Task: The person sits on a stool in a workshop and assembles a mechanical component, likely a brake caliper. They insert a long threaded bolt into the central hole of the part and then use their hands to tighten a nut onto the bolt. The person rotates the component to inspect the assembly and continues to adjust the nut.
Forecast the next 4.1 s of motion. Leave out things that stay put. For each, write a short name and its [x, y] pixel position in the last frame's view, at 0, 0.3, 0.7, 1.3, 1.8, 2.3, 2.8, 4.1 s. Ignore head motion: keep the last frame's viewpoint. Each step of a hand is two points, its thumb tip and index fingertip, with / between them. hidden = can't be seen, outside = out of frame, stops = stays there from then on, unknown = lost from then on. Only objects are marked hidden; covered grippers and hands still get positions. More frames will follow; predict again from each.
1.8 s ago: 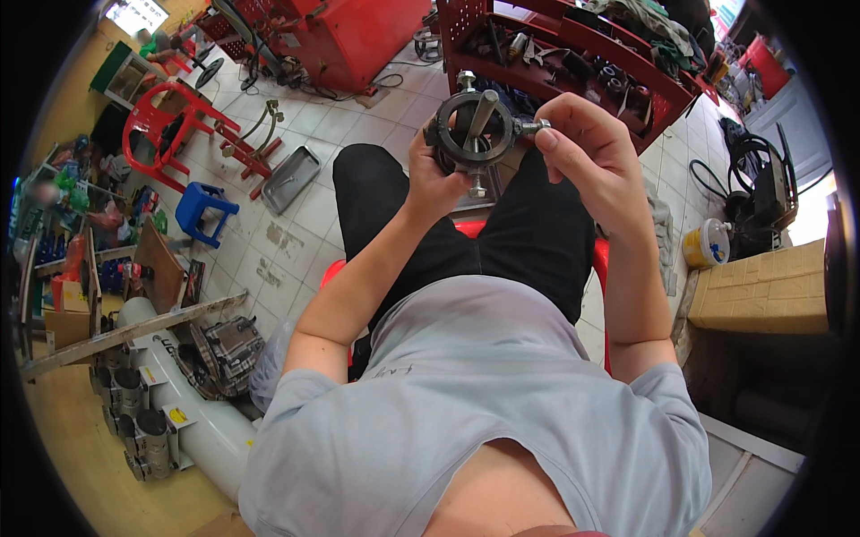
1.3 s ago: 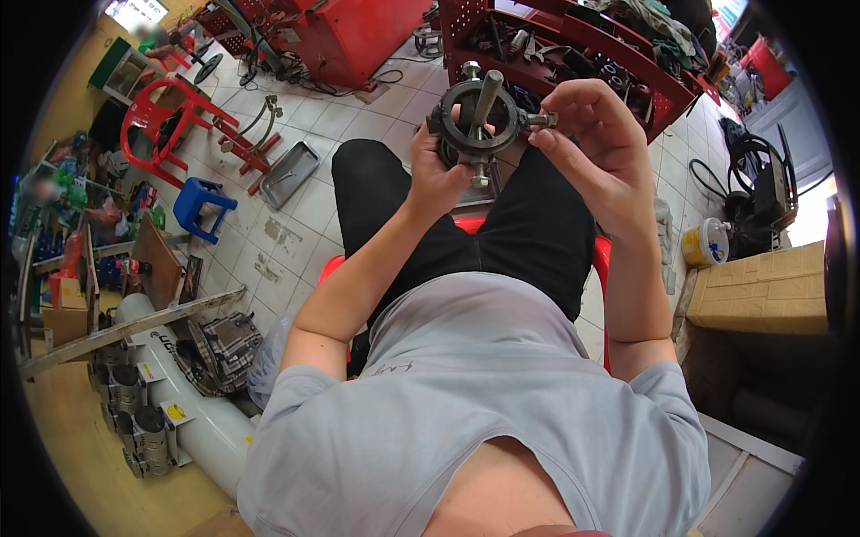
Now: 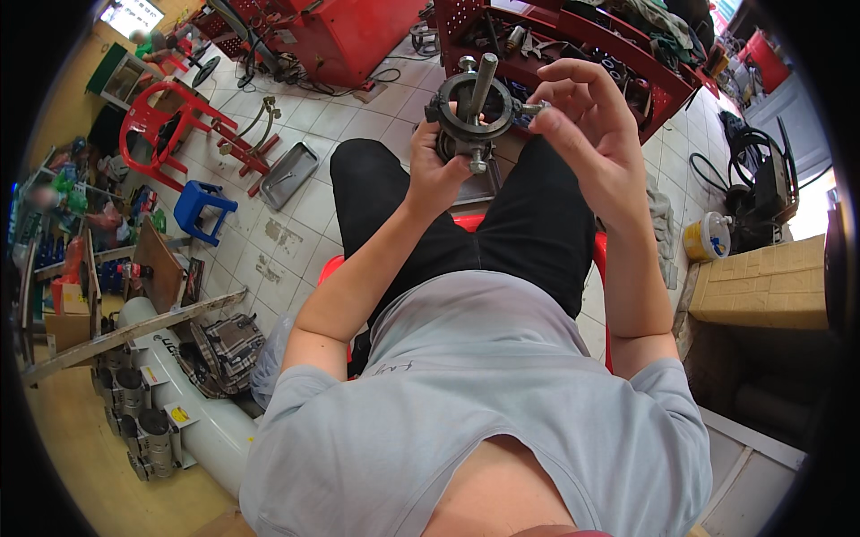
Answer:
right hand: [540, 111]/[542, 73] [544, 114]/[546, 74] [542, 118]/[541, 72] [542, 119]/[542, 66] [548, 115]/[548, 64] [541, 119]/[548, 61] [543, 107]/[541, 66] [529, 112]/[521, 93]

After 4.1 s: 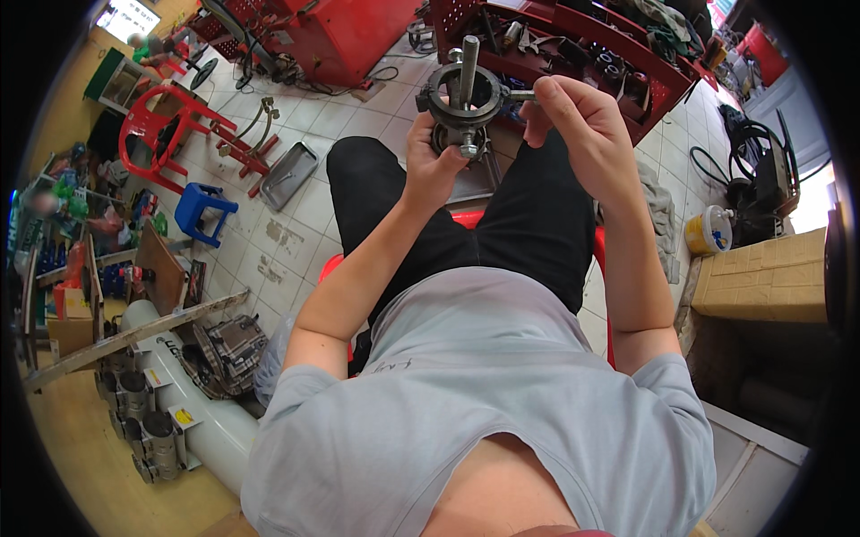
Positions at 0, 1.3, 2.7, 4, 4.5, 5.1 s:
metal ring puller assembly with threaded rod: [462, 105] [455, 102] [449, 96] [446, 96] [454, 96] [457, 94]
left hand: [453, 151]/[461, 103] [450, 146]/[461, 101] [441, 140]/[459, 102] [439, 140]/[458, 100] [439, 137]/[466, 104] [442, 129]/[474, 109]
right hand: [525, 106]/[517, 88] [536, 85]/[526, 102] [536, 78]/[526, 78] [544, 77]/[533, 103] stops

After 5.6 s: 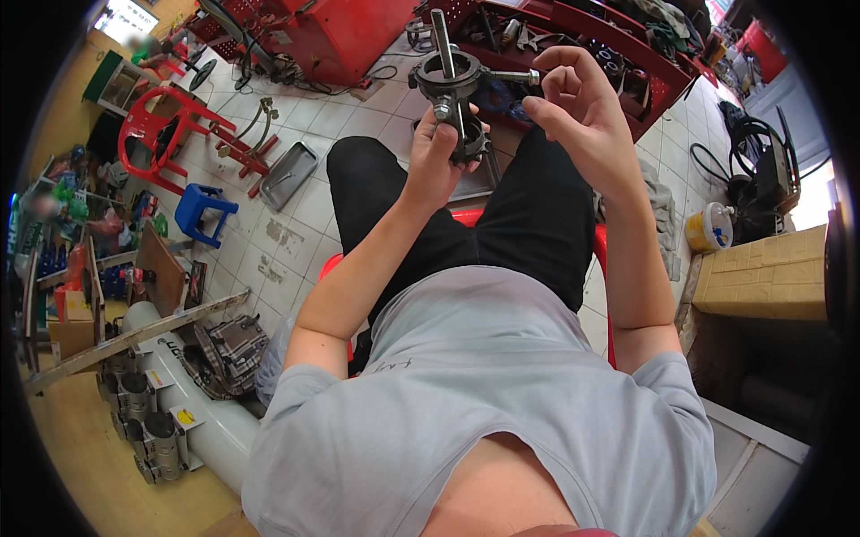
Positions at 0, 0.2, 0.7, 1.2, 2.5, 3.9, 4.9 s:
right hand: [537, 72]/[528, 86] [540, 69]/[530, 92] [533, 76]/[530, 88] [541, 67]/[527, 96] [539, 69]/[529, 84] [536, 72]/[525, 82] [533, 79]/[525, 67]

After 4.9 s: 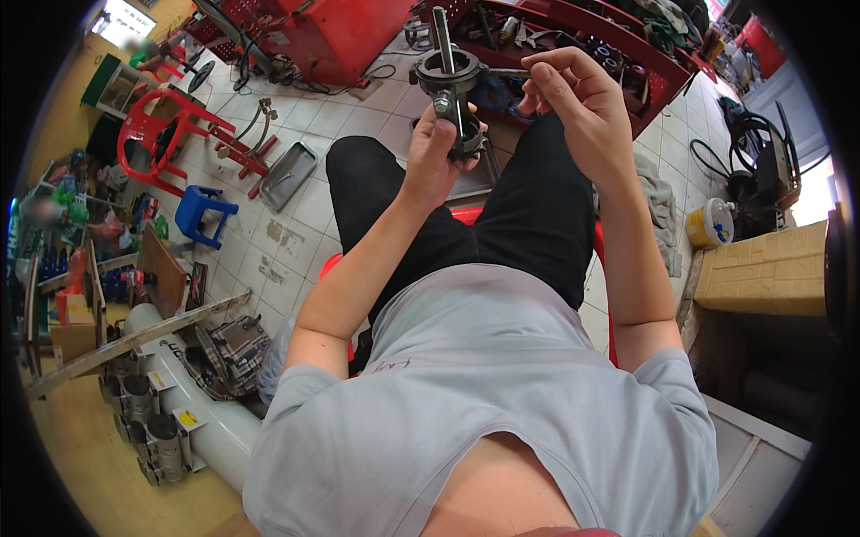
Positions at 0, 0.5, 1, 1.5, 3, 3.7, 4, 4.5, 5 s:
metal ring puller assembly with threaded rod: [450, 87] [448, 87] [447, 86] [445, 79] [445, 67] [462, 88] [460, 89] [466, 93] [469, 94]
silver hex bolt: [512, 72] [515, 71] [509, 67] [508, 61] hidden hidden [451, 98] [457, 102] [458, 99]
left hand: [430, 121]/[468, 106] [428, 120]/[469, 106] [425, 117]/[468, 106] [420, 99]/[473, 100] [440, 70]/[456, 84] [431, 91]/[456, 101] [433, 93]/[458, 106] [444, 95]/[451, 106] [450, 97]/[453, 103]
right hand: [530, 76]/[522, 64] [534, 82]/[526, 53] [526, 72]/[524, 65] [523, 69]/[518, 65] [450, 73]/[449, 76] [466, 85]/[462, 87] [464, 89]/[460, 89] stops

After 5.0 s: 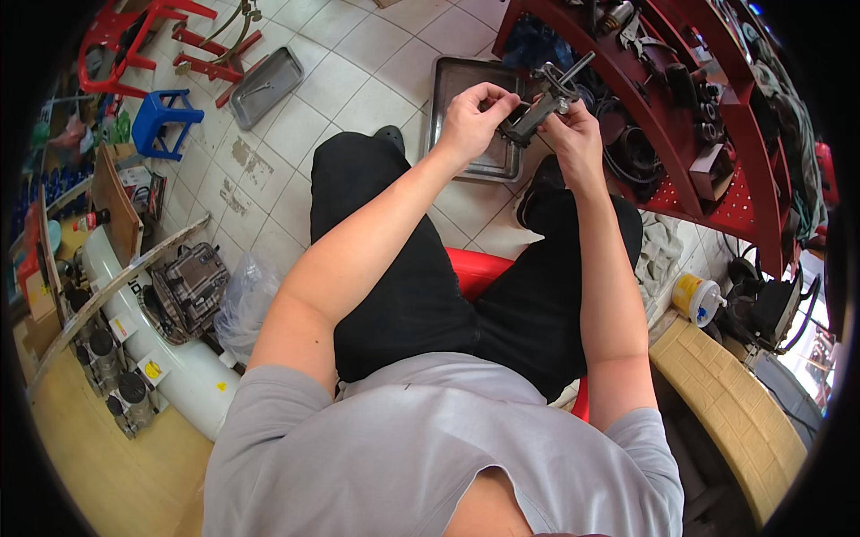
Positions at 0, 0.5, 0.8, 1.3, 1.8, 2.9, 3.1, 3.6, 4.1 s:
metal ring puller assembly with threaded rod: [542, 106] [543, 105] [533, 106] [533, 106] [545, 107] [525, 131] [528, 132] stops
silver hex bolt: [523, 102] [523, 98] [521, 99] [519, 100] [458, 68] hidden hidden hidden hidden
left hand: [513, 97]/[513, 102] [510, 95]/[503, 92] [517, 106]/[515, 99] [510, 93]/[509, 93] [440, 58]/[450, 61] [446, 175]/[442, 172] [439, 179]/[439, 171] [433, 170]/[432, 165] [438, 165]/[436, 169]
right hand: [540, 108]/[535, 96] [540, 112]/[538, 97] [531, 116]/[528, 98] [534, 118]/[533, 94] [547, 113]/[541, 98] [529, 138]/[523, 125] [531, 142]/[524, 123] [537, 153]/[527, 132] [537, 152]/[527, 132]

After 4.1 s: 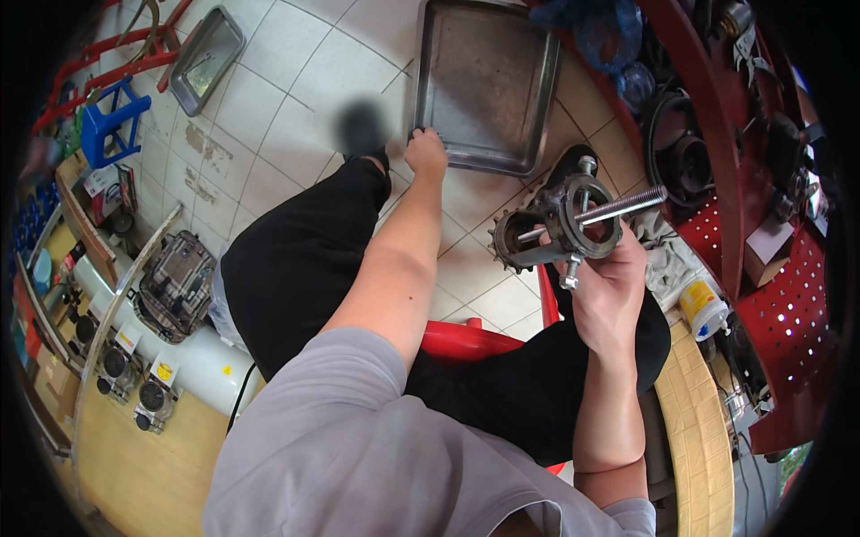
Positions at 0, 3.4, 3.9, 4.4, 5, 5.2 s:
metal ring puller assembly with threaded rod: [562, 227] [507, 187] [527, 418] outside outside outside
right hand: [559, 257]/[554, 219] [507, 220]/[514, 183] [513, 420]/[534, 413] outside outside outside

